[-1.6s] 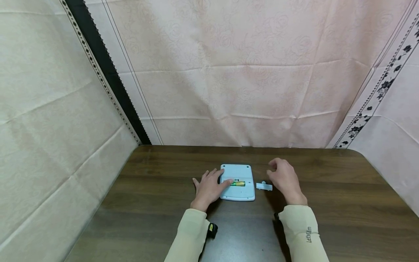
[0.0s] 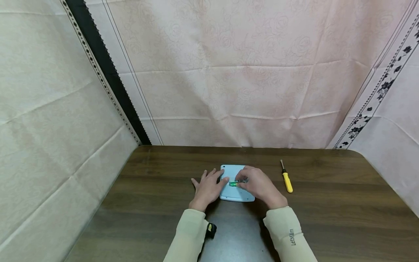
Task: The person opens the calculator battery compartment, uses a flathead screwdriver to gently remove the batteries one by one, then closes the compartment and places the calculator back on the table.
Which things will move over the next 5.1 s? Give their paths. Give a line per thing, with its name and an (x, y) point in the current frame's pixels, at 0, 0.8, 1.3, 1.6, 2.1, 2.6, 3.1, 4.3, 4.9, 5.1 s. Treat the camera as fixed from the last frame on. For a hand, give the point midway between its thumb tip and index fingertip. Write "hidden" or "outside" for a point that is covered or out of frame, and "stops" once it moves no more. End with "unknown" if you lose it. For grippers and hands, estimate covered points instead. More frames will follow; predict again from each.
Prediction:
green and yellow battery: (236, 184) (235, 184) (235, 184) (235, 184) (239, 177) (244, 171) (249, 168) (256, 167) stops
right hand: (236, 184) (235, 185) (235, 185) (235, 183) (237, 178) (244, 171) (249, 168) (256, 168) stops

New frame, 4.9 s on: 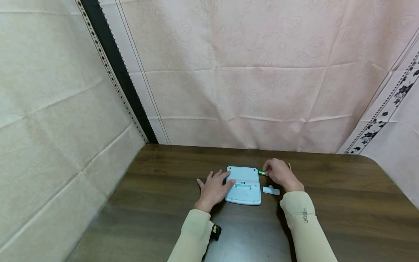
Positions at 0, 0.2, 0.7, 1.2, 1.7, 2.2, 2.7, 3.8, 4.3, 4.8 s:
light blue battery cover: (271, 191) (271, 191) (271, 191) (271, 191) (271, 191) (271, 191) (271, 191) (271, 190) (271, 188) (269, 180)
right hand: (264, 173) (264, 173) (266, 172) (266, 173) (265, 175) (266, 174) (268, 176) (269, 189) (270, 185) (268, 177)

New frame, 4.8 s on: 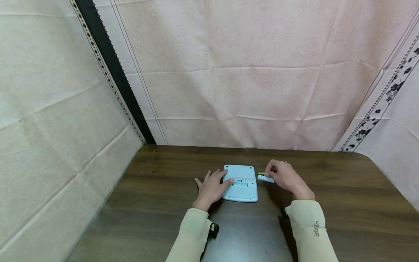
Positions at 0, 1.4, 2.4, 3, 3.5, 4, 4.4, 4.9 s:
light blue battery cover: (266, 178) (240, 183) stops
right hand: (265, 175) (241, 178) (239, 179) (239, 179) (238, 180) (240, 179) (240, 179) (244, 178)

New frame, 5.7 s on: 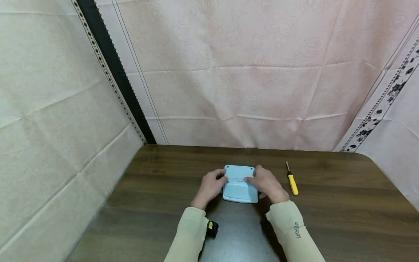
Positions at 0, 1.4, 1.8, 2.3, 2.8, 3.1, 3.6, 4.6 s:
light blue calculator: (240, 184) (241, 177) (239, 171) (239, 166) (238, 166) (237, 169) (237, 169) (235, 172)
left hand: (225, 173) (226, 172) (223, 167) (223, 164) (222, 162) (222, 161) (221, 161) (219, 165)
right hand: (249, 178) (248, 168) stops

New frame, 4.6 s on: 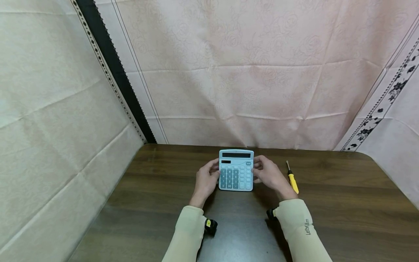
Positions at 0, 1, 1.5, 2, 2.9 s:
light blue calculator: (236, 171) (237, 176) (237, 178) stops
left hand: (219, 164) (220, 170) (220, 172) stops
right hand: (250, 166) (251, 173) stops

